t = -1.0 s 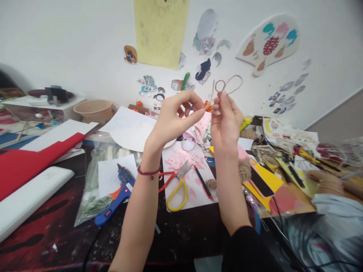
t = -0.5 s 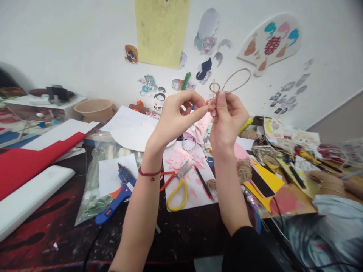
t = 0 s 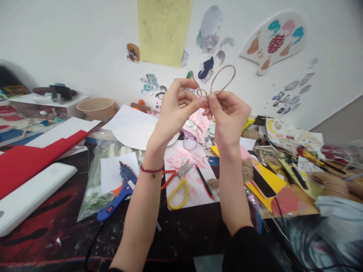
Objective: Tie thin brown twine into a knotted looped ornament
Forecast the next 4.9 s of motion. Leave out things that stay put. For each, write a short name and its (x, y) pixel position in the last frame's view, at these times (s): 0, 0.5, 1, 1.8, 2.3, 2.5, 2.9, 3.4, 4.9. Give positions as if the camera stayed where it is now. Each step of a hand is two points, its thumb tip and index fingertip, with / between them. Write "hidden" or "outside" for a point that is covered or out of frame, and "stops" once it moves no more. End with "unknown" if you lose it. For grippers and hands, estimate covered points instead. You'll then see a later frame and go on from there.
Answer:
thin brown twine piece: (211, 88) (212, 91) (215, 92) (206, 99) (204, 98) (207, 101) (208, 104) (216, 111) (176, 147)
left hand: (211, 96)/(202, 91) (193, 77)/(192, 89) (170, 70)/(171, 82) (169, 70)/(170, 82) (178, 75)/(182, 90) (183, 74)/(194, 99) (206, 95)/(208, 113) (213, 99)/(204, 116) (183, 152)/(180, 153)
right hand: (210, 94)/(208, 98) (211, 93)/(210, 99) (212, 94)/(212, 101) (210, 100)/(208, 106) (210, 100)/(208, 101) (210, 100)/(208, 100) (208, 107)/(210, 108) (224, 98)/(221, 104) (176, 163)/(175, 163)

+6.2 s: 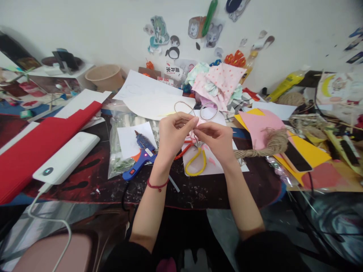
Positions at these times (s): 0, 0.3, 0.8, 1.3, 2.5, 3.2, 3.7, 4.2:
thin brown twine piece: (191, 113) (191, 114) (190, 113) (190, 113) (196, 118) (198, 117) (196, 117) (194, 116)
left hand: (201, 118)/(198, 122) (199, 119)/(198, 121) (197, 114)/(195, 118) (196, 116)/(195, 119) (204, 126)/(202, 131) (202, 123)/(204, 126) (203, 122)/(204, 126) (200, 120)/(200, 124)
right hand: (193, 132)/(196, 131) (194, 133)/(195, 132) (201, 128)/(202, 126) (199, 131)/(198, 129) (197, 131)/(217, 105) (202, 130)/(211, 104) (201, 131)/(199, 134) (199, 132)/(197, 131)

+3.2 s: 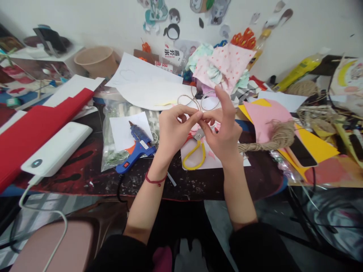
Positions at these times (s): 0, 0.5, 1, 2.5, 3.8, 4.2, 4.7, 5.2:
thin brown twine piece: (196, 105) (195, 105) (192, 105) (193, 106) (192, 105) (188, 103) (192, 105) (196, 107)
left hand: (202, 113)/(203, 116) (202, 111)/(203, 116) (199, 110)/(199, 113) (198, 109)/(197, 112) (196, 108)/(196, 111) (196, 106)/(196, 110) (202, 113)/(202, 117) (208, 114)/(206, 120)
right hand: (201, 120)/(212, 89) (200, 122)/(198, 125) (198, 123)/(196, 121) (218, 118)/(218, 117) (227, 115)/(222, 124) (196, 126)/(196, 121) (196, 126)/(198, 120) (199, 122)/(201, 125)

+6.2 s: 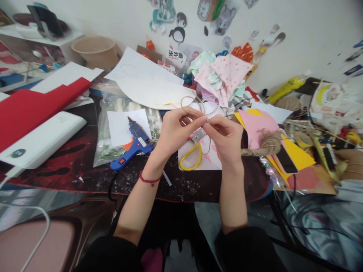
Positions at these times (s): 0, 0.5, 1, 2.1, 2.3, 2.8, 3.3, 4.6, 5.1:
thin brown twine piece: (201, 110) (198, 109) (197, 109) (210, 114) (209, 114) (201, 108) (201, 110) (200, 105) (207, 101)
left hand: (211, 119)/(205, 121) (201, 113)/(199, 116) (197, 111)/(196, 114) (214, 118)/(208, 124) (212, 120)/(208, 126) (206, 115)/(202, 118) (212, 125)/(207, 128) (199, 115)/(197, 119) (196, 120)/(195, 126)
right hand: (202, 125)/(203, 126) (203, 125)/(201, 129) (209, 121)/(206, 127) (232, 111)/(225, 121) (230, 110)/(222, 124) (203, 124)/(200, 131) (208, 119)/(206, 121) (215, 119)/(213, 123) (227, 115)/(223, 120)

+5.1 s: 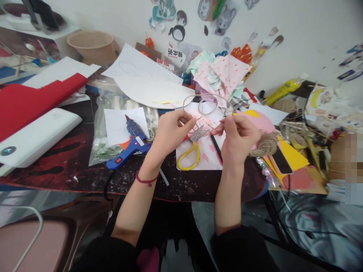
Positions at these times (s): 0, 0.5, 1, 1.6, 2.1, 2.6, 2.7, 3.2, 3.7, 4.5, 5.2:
thin brown twine piece: (207, 101) (208, 101) (205, 101) (200, 127) (196, 129) (198, 119) (197, 120) (193, 113) (190, 130) (187, 127) (193, 126)
left hand: (195, 120)/(194, 126) (193, 121)/(192, 126) (196, 123)/(194, 127) (199, 120)/(196, 125) (195, 116)/(194, 121) (193, 119)/(193, 123) (194, 120)/(194, 123) (196, 118)/(193, 128) (197, 117)/(189, 129) (197, 115)/(185, 130) (198, 115)/(190, 130)
right hand: (226, 115)/(222, 121) (226, 119)/(222, 125) (214, 123)/(214, 125) (207, 120)/(210, 116) (206, 122)/(210, 122) (208, 122)/(211, 124) (208, 121)/(210, 123) (198, 127)/(201, 115) (197, 126)/(198, 124) stops

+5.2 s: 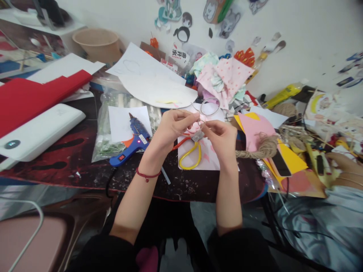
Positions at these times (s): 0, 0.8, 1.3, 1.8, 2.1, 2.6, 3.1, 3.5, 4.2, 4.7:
thin brown twine piece: (196, 125) (198, 116) (202, 119) (200, 119) (201, 118) (199, 113) (203, 114) (204, 106) outside outside
left hand: (202, 115)/(194, 129) (204, 122)/(201, 130) (204, 123)/(201, 131) (200, 117)/(197, 124) (199, 113)/(197, 122) (192, 110)/(191, 118) (199, 113)/(196, 120) (199, 102)/(197, 110) outside outside
right hand: (202, 125)/(202, 125) (205, 122)/(204, 121) (205, 124)/(205, 130) (203, 131)/(204, 129) (207, 128)/(207, 128) (220, 119)/(217, 124) (215, 120)/(210, 118) (209, 119)/(211, 110) outside outside/(315, 30)

